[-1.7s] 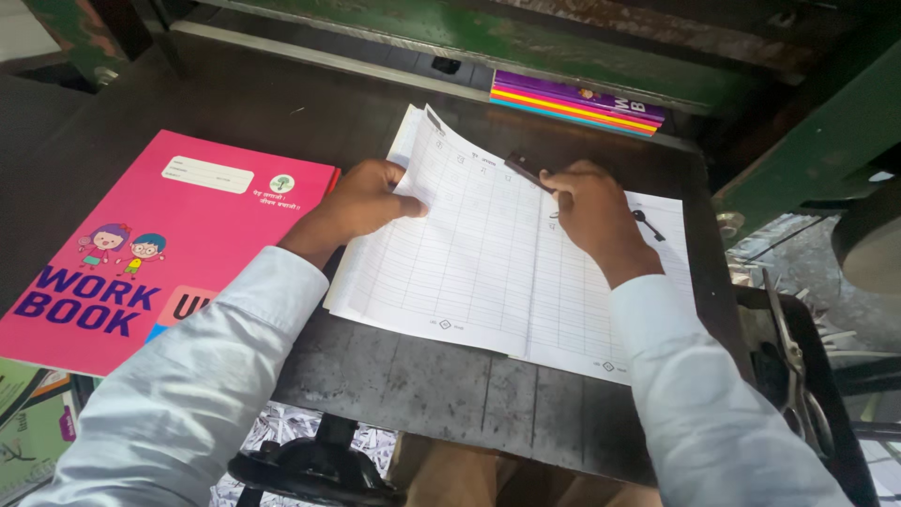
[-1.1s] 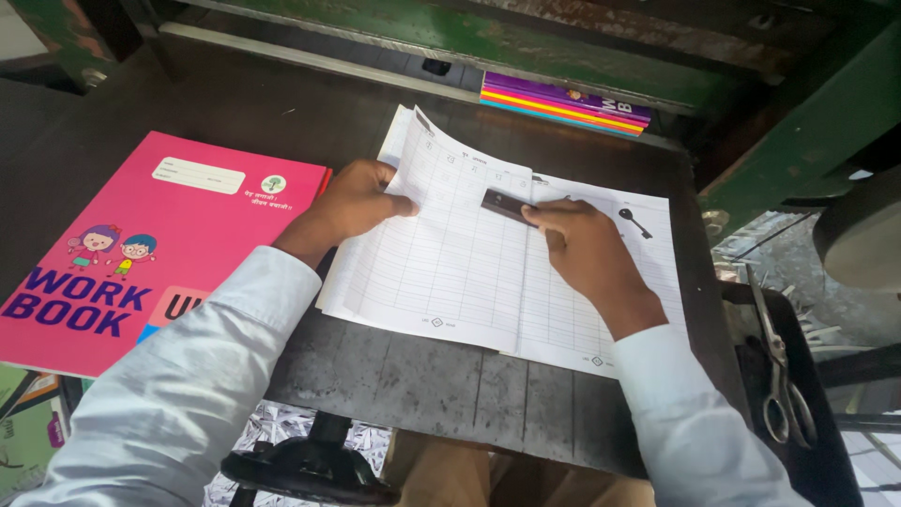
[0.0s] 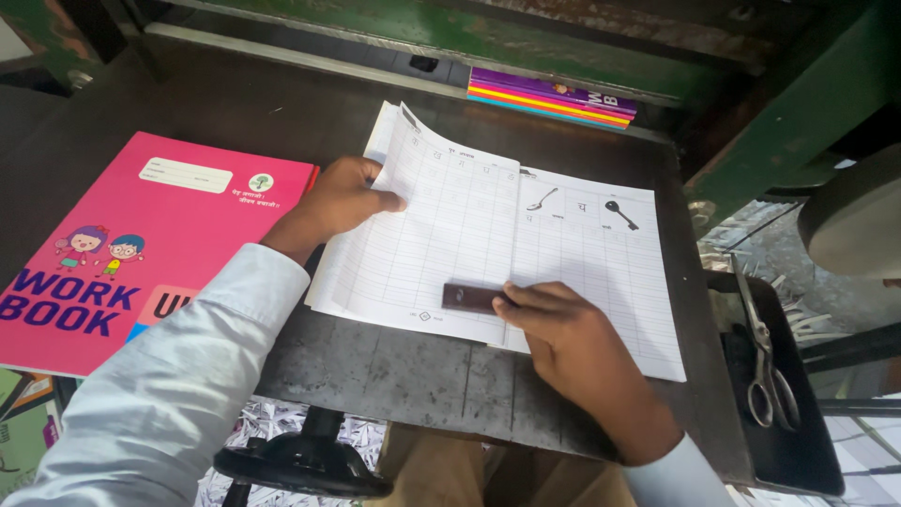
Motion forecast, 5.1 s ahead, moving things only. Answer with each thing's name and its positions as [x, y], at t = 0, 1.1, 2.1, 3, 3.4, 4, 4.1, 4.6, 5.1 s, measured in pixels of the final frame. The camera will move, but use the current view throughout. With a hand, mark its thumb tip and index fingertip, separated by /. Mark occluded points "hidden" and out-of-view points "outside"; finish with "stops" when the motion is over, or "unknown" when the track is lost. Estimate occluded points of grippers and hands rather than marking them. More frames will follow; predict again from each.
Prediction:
flat dark brown creasing tool: [498, 303] [553, 275] [706, 247] [685, 245] stops
right hand: [523, 326]/[497, 302] [565, 299]/[542, 279] [680, 254]/[686, 245] [637, 250]/[661, 231] [647, 253]/[654, 228] [656, 252]/[694, 199] [668, 256]/[706, 204] [675, 294]/[674, 301] [657, 318]/[656, 327]

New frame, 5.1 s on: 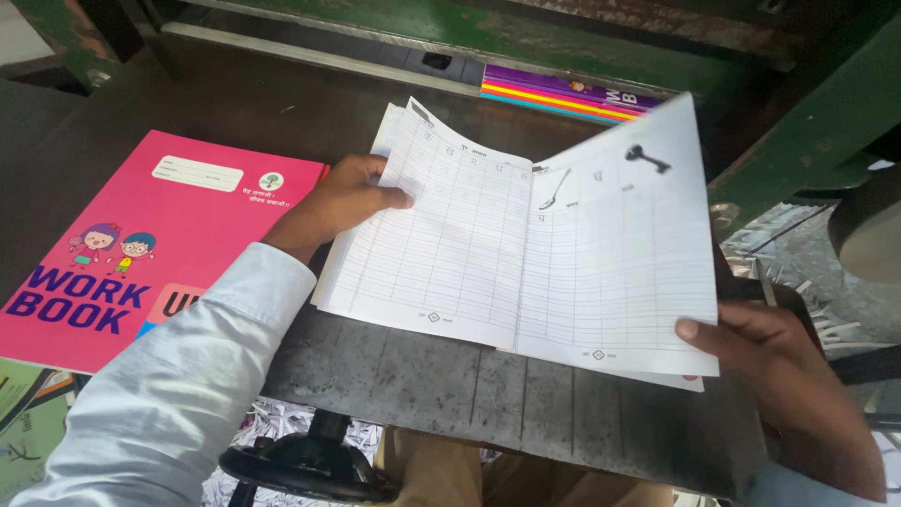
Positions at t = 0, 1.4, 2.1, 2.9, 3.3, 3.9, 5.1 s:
flat dark brown creasing tool: [725, 273] [725, 273] [725, 273] [725, 273] [725, 273] [705, 227] [553, 247]
right hand: [675, 325]/[674, 334] [457, 257]/[443, 257] [440, 275]/[440, 288] [669, 231]/[669, 224] [700, 246]/[727, 234] [705, 253]/[712, 223] [577, 281]/[551, 261]

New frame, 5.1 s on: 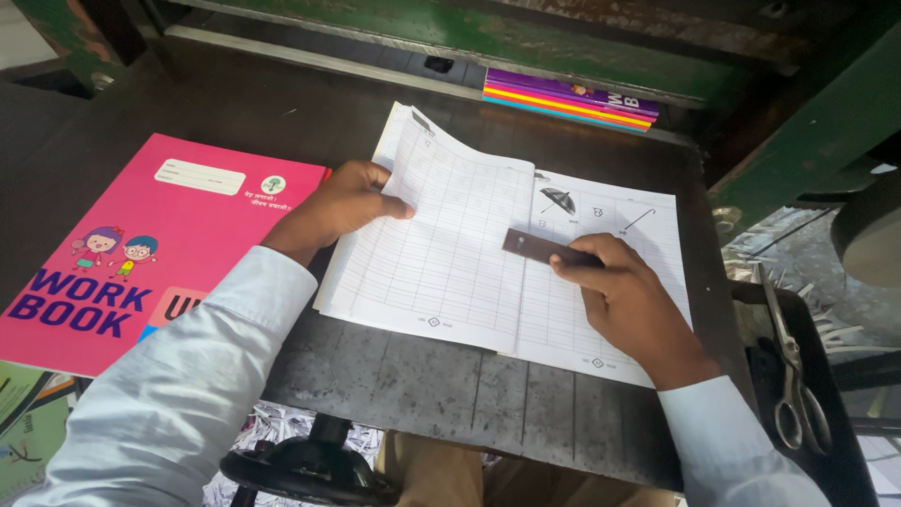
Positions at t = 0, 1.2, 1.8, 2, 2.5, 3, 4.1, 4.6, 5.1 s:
flat dark brown creasing tool: [555, 253] [550, 216] [548, 212] [548, 212] [549, 194] [548, 184] [541, 211] [538, 240] [536, 274]
right hand: [579, 284]/[552, 265] [575, 243]/[554, 229] [580, 230]/[557, 228] [582, 230]/[556, 226] [566, 209]/[554, 210] [560, 191]/[552, 192] [571, 231]/[548, 213] [569, 262]/[547, 242] [566, 292]/[541, 273]

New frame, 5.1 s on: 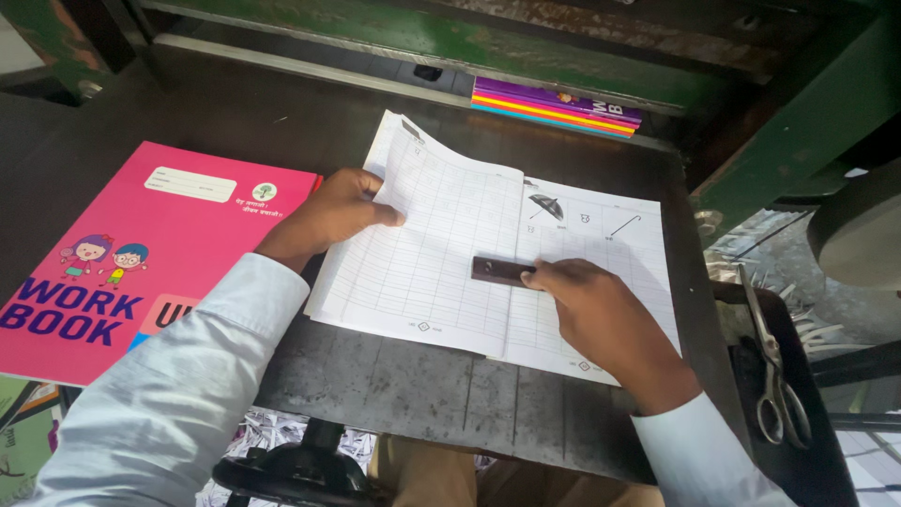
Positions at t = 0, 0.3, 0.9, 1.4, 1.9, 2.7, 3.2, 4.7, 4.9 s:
flat dark brown creasing tool: [524, 276] [523, 295] [524, 287] [528, 330] [529, 339] [705, 249] [693, 259] [696, 269] [696, 269]
right hand: [555, 294]/[530, 277] [560, 315]/[526, 293] [556, 301]/[527, 284] [567, 342]/[531, 327] [568, 353]/[533, 341] [700, 275]/[706, 247] [692, 277]/[696, 261] [657, 290]/[668, 292] [661, 309]/[667, 310]

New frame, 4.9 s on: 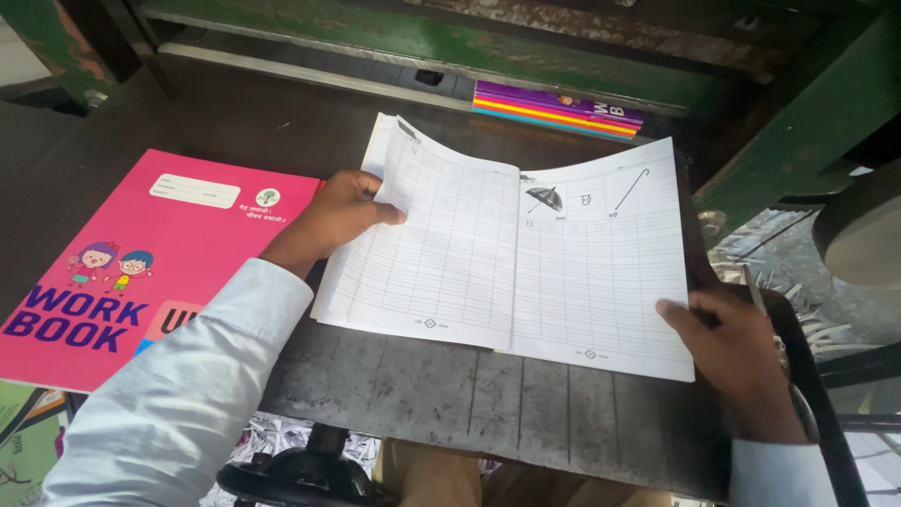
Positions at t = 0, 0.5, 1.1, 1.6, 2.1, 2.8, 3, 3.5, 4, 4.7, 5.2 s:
left hand: [399, 219]/[401, 209] [398, 218]/[398, 208] [400, 217]/[402, 212] [401, 218]/[403, 209] [402, 218]/[405, 205] [402, 218]/[406, 213] [405, 219]/[382, 214] [404, 203]/[408, 211] [417, 215]/[413, 208] [404, 220]/[408, 207] [399, 221]/[403, 207]
right hand: [665, 311]/[672, 312] [678, 311]/[670, 331] [678, 245]/[642, 262] [585, 230]/[538, 226] [505, 230]/[475, 237] [432, 263]/[419, 272] [423, 269]/[416, 285] [401, 294]/[418, 307] [394, 314]/[414, 313] [591, 261]/[592, 260] [692, 258]/[708, 253]

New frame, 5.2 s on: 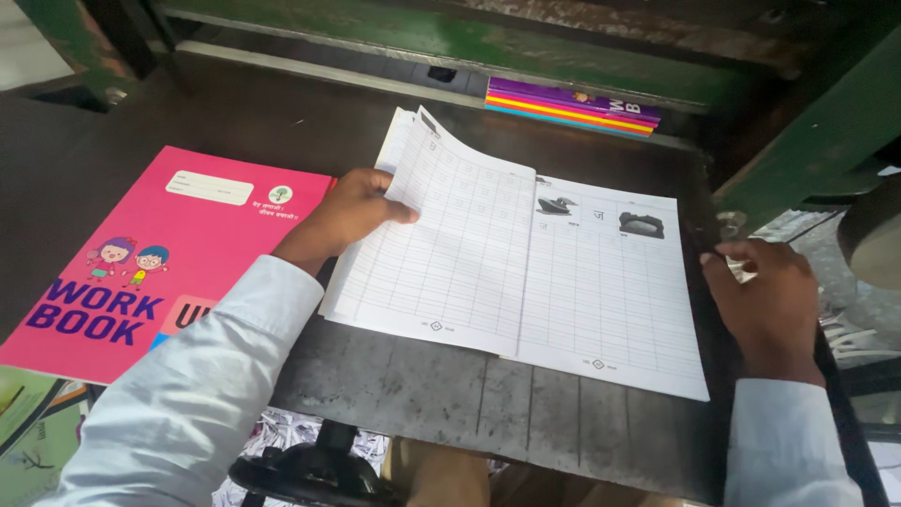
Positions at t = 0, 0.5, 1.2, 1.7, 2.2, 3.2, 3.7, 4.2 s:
flat dark brown creasing tool: [705, 245] [729, 259] [572, 258] [526, 267] [530, 261] [534, 217] [539, 201] [540, 186]
right hand: [709, 259]/[727, 254] [719, 279]/[729, 254] [595, 274]/[585, 250] [562, 288]/[543, 265] [559, 279]/[539, 265] [563, 240]/[540, 224] [559, 222]/[541, 214] [561, 205]/[544, 200]

